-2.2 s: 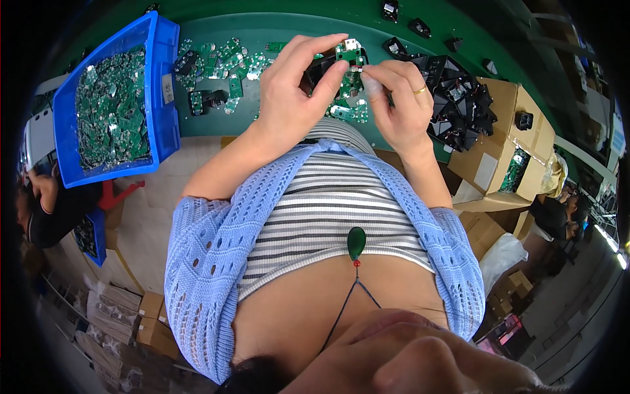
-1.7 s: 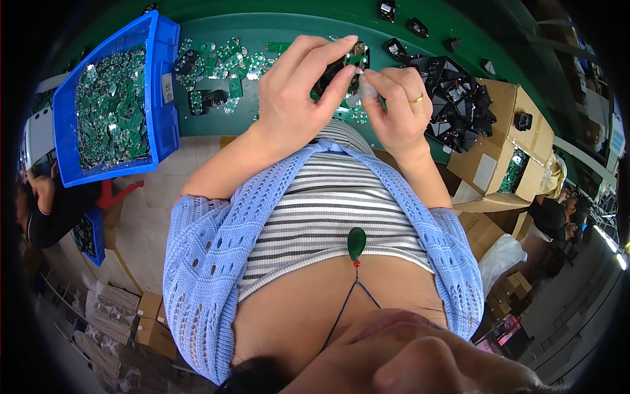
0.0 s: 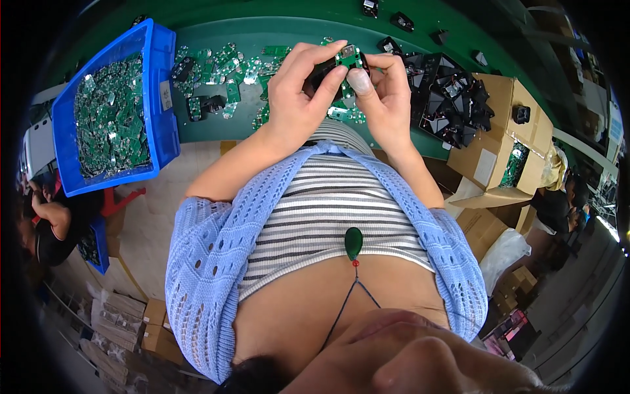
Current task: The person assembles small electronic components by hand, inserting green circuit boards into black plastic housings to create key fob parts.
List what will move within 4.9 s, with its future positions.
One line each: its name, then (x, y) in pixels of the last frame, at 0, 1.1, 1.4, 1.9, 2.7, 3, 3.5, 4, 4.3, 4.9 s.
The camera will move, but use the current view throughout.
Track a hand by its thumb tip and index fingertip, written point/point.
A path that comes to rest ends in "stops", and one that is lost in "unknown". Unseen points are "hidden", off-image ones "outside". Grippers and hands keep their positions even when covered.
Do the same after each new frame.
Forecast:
black plastic fob housing: (337, 71) (330, 55) (323, 13) outside hidden hidden hidden hidden outside outside
green circuit board: (348, 65) (335, 63) (327, 35) (314, 1) hidden hidden hidden hidden hidden outside
black plastic fob housing: (370, 7) (370, 7) (370, 7) (367, 9) (324, 66) (311, 105) (288, 70) (305, 66) (318, 69) (327, 73)
green circuit board: hidden hidden hidden hidden hidden hidden (351, 58) (360, 48) (371, 41) (355, 49)
left hand: (341, 68)/(341, 44) (322, 68)/(318, 61) (326, 56)/(321, 48) (310, 2)/(307, 3) (330, 55)/(331, 54) (308, 91)/(317, 95) (286, 71)/(287, 67) (304, 57)/(304, 52) (315, 61)/(316, 54) (323, 65)/(320, 51)
right hand: (351, 73)/(360, 58) (344, 76)/(345, 67) (338, 61)/(338, 52) (363, 12)/(384, 12) (332, 70)/(332, 55) (340, 59)/(339, 42) (350, 58)/(350, 51) (369, 59)/(367, 53) (382, 62)/(385, 52) (369, 63)/(370, 55)

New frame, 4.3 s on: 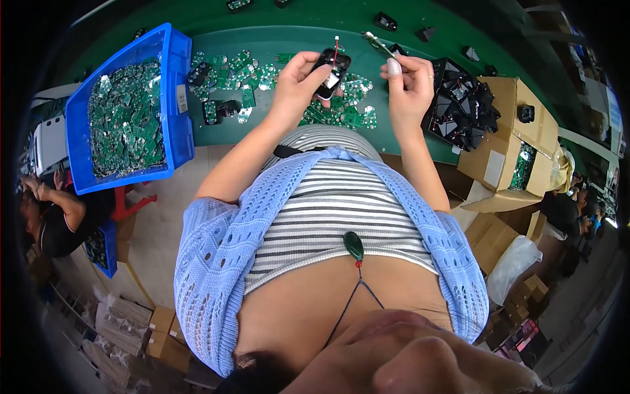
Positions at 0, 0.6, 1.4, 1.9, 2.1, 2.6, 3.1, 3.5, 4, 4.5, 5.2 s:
black plastic fob housing: (330, 73) (338, 76) (330, 67) (334, 67) (347, 68) (341, 61) (339, 68) (332, 78) (340, 70) (341, 69) (350, 68)
green circuit board: (378, 45) (364, 53) (363, 60) (353, 66) (351, 67) (344, 61) (350, 62) (352, 64) (354, 65) (356, 64) (361, 66)
left hand: (327, 66)/(328, 59) (334, 69)/(331, 55) (327, 60)/(323, 50) (329, 61)/(324, 50) (338, 66)/(337, 51) (344, 67)/(346, 49) (350, 75)/(350, 66) (354, 70)/(352, 66) (349, 63)/(353, 40) stops
right hand: (390, 65)/(392, 56) (378, 66)/(378, 59) (380, 72)/(377, 66) (371, 76)/(369, 71) (366, 79)/(370, 72) (366, 71)/(370, 62) (370, 79)/(374, 72) (363, 79)/(364, 67) (368, 80)/(372, 71) (366, 80)/(369, 72) (357, 86)/(384, 49)

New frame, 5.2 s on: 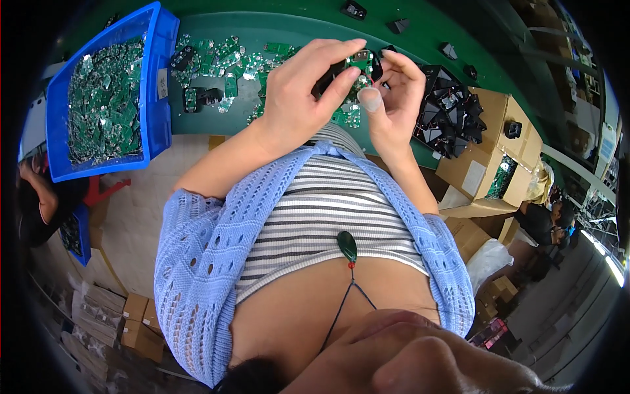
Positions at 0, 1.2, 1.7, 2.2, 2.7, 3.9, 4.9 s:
black plastic fob housing: (349, 73) (335, 72) (343, 69) (338, 61) (338, 58) (341, 59) (344, 63)
green circuit board: (360, 71) (324, 92) (344, 69) (344, 61) (348, 57) (351, 59) (354, 64)
left hand: (351, 68)/(360, 41) (332, 81)/(336, 61) (330, 65)/(332, 49) (338, 73)/(336, 38) (337, 76)/(337, 28) (338, 80)/(342, 29) (342, 83)/(344, 36)
right hand: (352, 91)/(387, 55) (349, 106)/(340, 91) (353, 79)/(355, 66) (350, 72)/(350, 59) (350, 72)/(357, 63) (354, 75)/(360, 69) (358, 79)/(366, 73)

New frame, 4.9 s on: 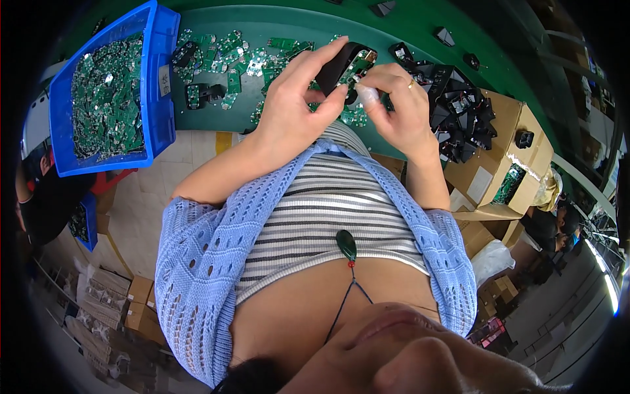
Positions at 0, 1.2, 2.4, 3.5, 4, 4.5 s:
black plastic fob housing: (345, 69) (345, 77) (294, 22) outside outside hidden
green circuit board: (356, 70) (350, 78) (295, 22) outside outside hidden
left hand: (343, 89)/(347, 39) (339, 92)/(340, 48) (306, 29)/(305, 19) (295, 5)/outside outside (308, 2)/outside
right hand: (361, 86)/(369, 80) (357, 83)/(369, 76) (308, 36)/(314, 20) (301, 9)/outside outside outside

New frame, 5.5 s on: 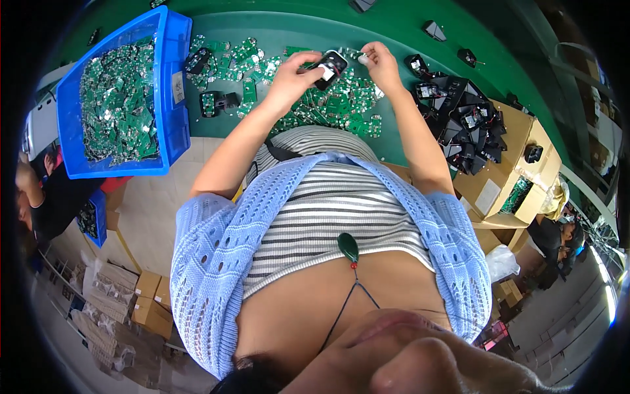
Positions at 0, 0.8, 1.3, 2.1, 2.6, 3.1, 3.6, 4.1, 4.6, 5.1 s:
black plastic fob housing: (329, 70) (346, 75) (353, 77) (345, 106) (343, 109) (341, 104) (343, 107) (346, 109) (340, 106) (349, 107)
green circuit board: (354, 55) (398, 86) (378, 88) (365, 94) (365, 101) (366, 96) (369, 100) (370, 102) (366, 96) (373, 94)
left hand: (323, 67)/(323, 58) (343, 74)/(341, 68) (351, 79)/(342, 70) (362, 107)/(368, 97) (366, 105)/(365, 98) (363, 100)/(364, 91) (360, 108)/(362, 77) (360, 111)/(365, 81) (354, 105)/(359, 78) (361, 101)/(367, 76)
right hand: (362, 60)/(364, 50) (407, 95)/(410, 76) (393, 99)/(403, 84) (385, 113)/(387, 107) (373, 117)/(377, 104) (384, 104)/(381, 97) (385, 114)/(386, 109) (383, 118)/(384, 111) (371, 118)/(375, 101) (372, 97)/(375, 75)

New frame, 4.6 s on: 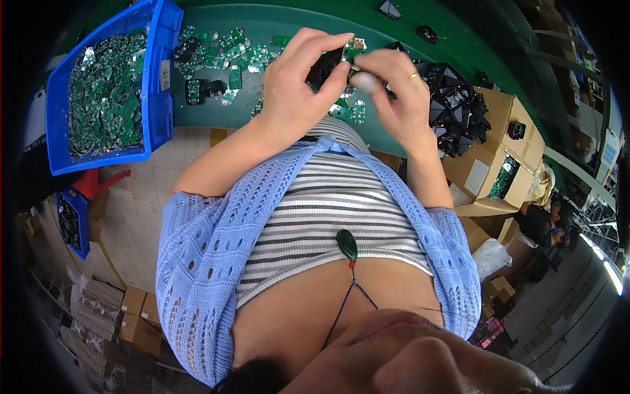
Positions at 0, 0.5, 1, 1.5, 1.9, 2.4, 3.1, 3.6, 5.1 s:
black plastic fob housing: (330, 67) (338, 68) (299, 52) (240, 52) (233, 42) (242, 46) outside hidden hidden
green circuit board: (353, 59) (360, 57) (296, 61) (240, 68) (234, 42) (242, 46) outside hidden hidden
black plastic fob housing: outside outside outside outside outside outside outside (299, 0) (251, 51)
left hand: (343, 67)/(347, 40) (350, 63)/(355, 38) (288, 52)/(294, 36) (235, 54)/(240, 41) (223, 44)/(234, 35) (237, 43)/(242, 39) outside outside (244, 47)/(238, 42)
right hand: (359, 83)/(362, 63) (360, 59)/(361, 45) (314, 61)/(327, 38) (243, 69)/(236, 59) (243, 43)/(240, 38) (257, 51)/(243, 42) outside outside (275, 46)/(279, 39)

